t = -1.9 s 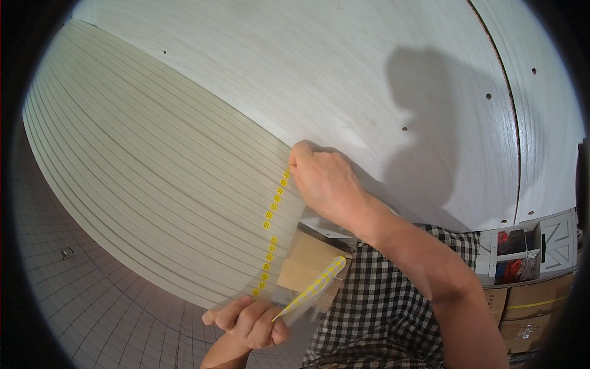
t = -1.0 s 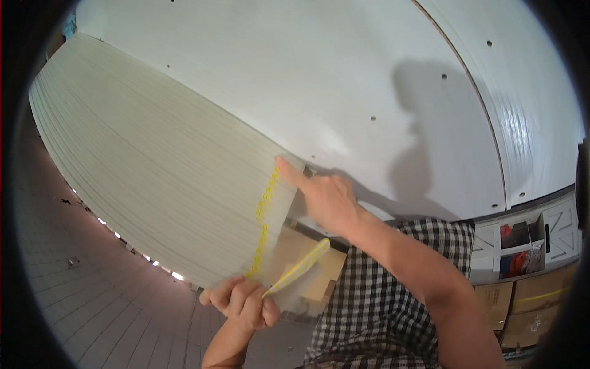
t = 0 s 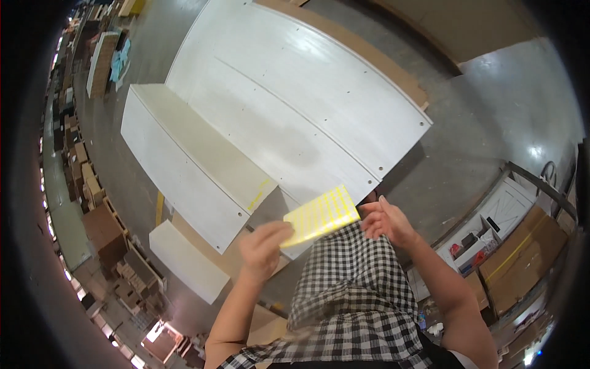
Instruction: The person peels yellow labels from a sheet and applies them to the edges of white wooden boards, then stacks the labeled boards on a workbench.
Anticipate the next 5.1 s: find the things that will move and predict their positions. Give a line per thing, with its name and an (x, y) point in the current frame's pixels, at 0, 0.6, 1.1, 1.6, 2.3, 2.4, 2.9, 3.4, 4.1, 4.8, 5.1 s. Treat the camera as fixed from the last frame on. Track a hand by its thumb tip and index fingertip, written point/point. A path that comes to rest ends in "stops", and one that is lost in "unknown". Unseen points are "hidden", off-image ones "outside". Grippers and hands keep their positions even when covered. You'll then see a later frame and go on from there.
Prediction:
pale used label backing sheet: (320, 215) (368, 288) (410, 360) outside outside outside outside outside outside outside (303, 368)
left hand: (279, 230)/(285, 228) (315, 292)/(325, 279) (410, 347)/(416, 341) outside (446, 366)/(445, 362) (446, 365)/(445, 363) (447, 363)/(446, 361) (448, 364)/(448, 361) outside outside outside
right hand: (383, 197)/(364, 208) (393, 306)/(410, 281) (417, 365)/(424, 357) outside outside outside outside outside outside outside (294, 362)/(294, 364)

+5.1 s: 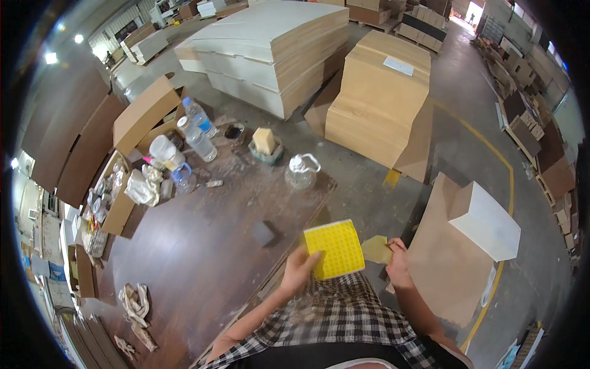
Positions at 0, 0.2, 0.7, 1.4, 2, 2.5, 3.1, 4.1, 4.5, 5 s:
pale used label backing sheet: (376, 249) (383, 223) (385, 152) (307, 144) (245, 145) hidden hidden hidden hidden hidden
full yellow label sheet: (334, 249) (363, 228) (388, 149) (320, 124) (333, 132) (339, 127) (361, 146) (402, 325) outside outside
left hand: (318, 254)/(320, 249) (346, 231)/(347, 229) (377, 161)/(376, 162) (319, 144)/(316, 145) (343, 147)/(340, 152) (344, 150)/(338, 151) (367, 169)/(355, 190) (409, 306)/(405, 319) (367, 367)/outside outside
right hand: (390, 243)/(389, 242) (391, 221)/(389, 219) (393, 153)/(390, 150) (313, 139)/(308, 138) (275, 155)/(274, 156) (319, 128)/(320, 138) (341, 138)/(331, 139) (389, 293)/(380, 306) (338, 358)/(332, 367) outside

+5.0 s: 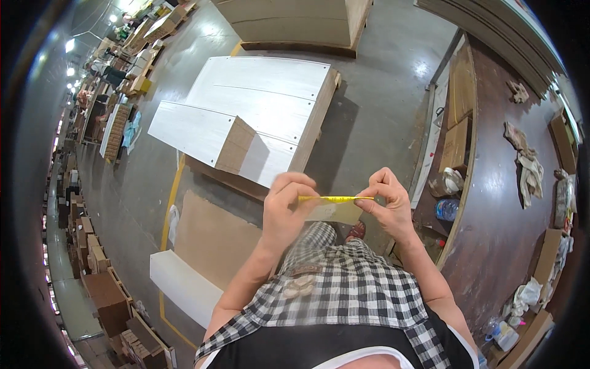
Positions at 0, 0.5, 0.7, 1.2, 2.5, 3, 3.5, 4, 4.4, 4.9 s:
full yellow label sheet: (334, 208) (294, 134) (272, 109) (265, 72) (250, 107) (245, 114) (249, 119) stops
small round yellow label: hidden hidden hidden hidden (264, 74) (257, 112) (250, 128) stops
left hand: (312, 197)/(310, 194) (289, 117)/(288, 117) (266, 97)/(268, 98) (256, 68)/(257, 70) (244, 108)/(243, 109) (241, 116)/(240, 113) (242, 121)/(243, 118) stops
right hand: (358, 203)/(361, 196) (315, 115)/(318, 115) (291, 93)/(292, 94) (274, 56)/(279, 58) (270, 79)/(272, 80) (260, 118)/(262, 121) (252, 135)/(254, 137) stops

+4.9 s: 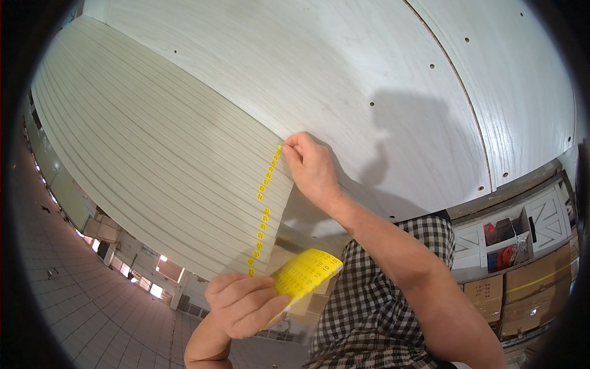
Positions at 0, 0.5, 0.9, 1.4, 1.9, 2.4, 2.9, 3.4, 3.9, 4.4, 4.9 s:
left hand: (279, 298)/(285, 296) (281, 300)/(284, 298) (279, 300)/(284, 296) (277, 300)/(284, 297) (280, 295)/(285, 292) (278, 292)/(285, 290) (273, 284)/(279, 281) (274, 285)/(277, 283) (274, 292)/(283, 289) stops
right hand: (287, 147)/(291, 147) (286, 148)/(289, 148) (284, 148)/(289, 147) (285, 146)/(289, 146) (284, 148)/(290, 143) (299, 164)/(289, 149) (337, 265)/(329, 258) (331, 255)/(336, 253) (307, 160)/(292, 156) (299, 156)/(282, 150) (299, 157)/(288, 156)

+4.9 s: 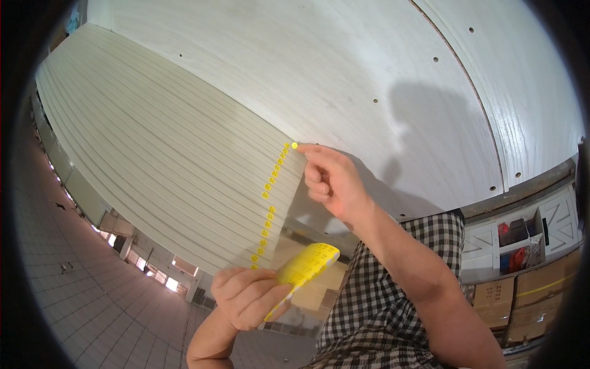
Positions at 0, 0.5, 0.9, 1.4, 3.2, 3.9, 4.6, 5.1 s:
full yellow label sheet: (305, 268) (306, 266) (305, 267) (306, 266) (303, 266) (307, 276) outside outside
left hand: (283, 291)/(287, 283) (281, 285)/(286, 281) (281, 287)/(286, 281) (286, 288)/(285, 289) (280, 286)/(286, 281) (281, 274)/(283, 274) (288, 250)/(284, 251) (279, 295)/(280, 285)
right hand: (310, 153)/(300, 153) (305, 143)/(307, 142) (299, 138)/(302, 136) (296, 138)/(302, 138) (310, 156)/(295, 138) (314, 165)/(295, 136) (429, 222)/(428, 223) (446, 288)/(445, 291)

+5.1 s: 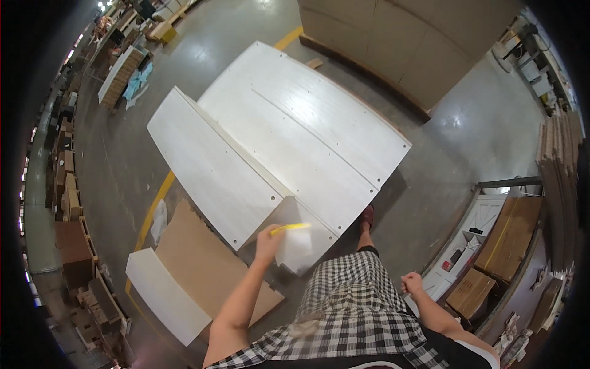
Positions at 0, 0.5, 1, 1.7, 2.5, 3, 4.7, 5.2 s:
full yellow label sheet: (294, 240) (268, 218) (263, 201) (257, 195) (257, 195) hidden hidden hidden
left hand: (285, 232)/(285, 229) (251, 208)/(251, 208) (250, 200)/(239, 199) (258, 212)/(242, 204) (433, 175)/(433, 171) (530, 117)/(528, 118) unknown
right hand: (401, 277)/(403, 280) (411, 273)/(410, 275) (424, 295)/(422, 297) (416, 289)/(413, 291) (528, 225)/(525, 222) (572, 229)/(571, 224) unknown

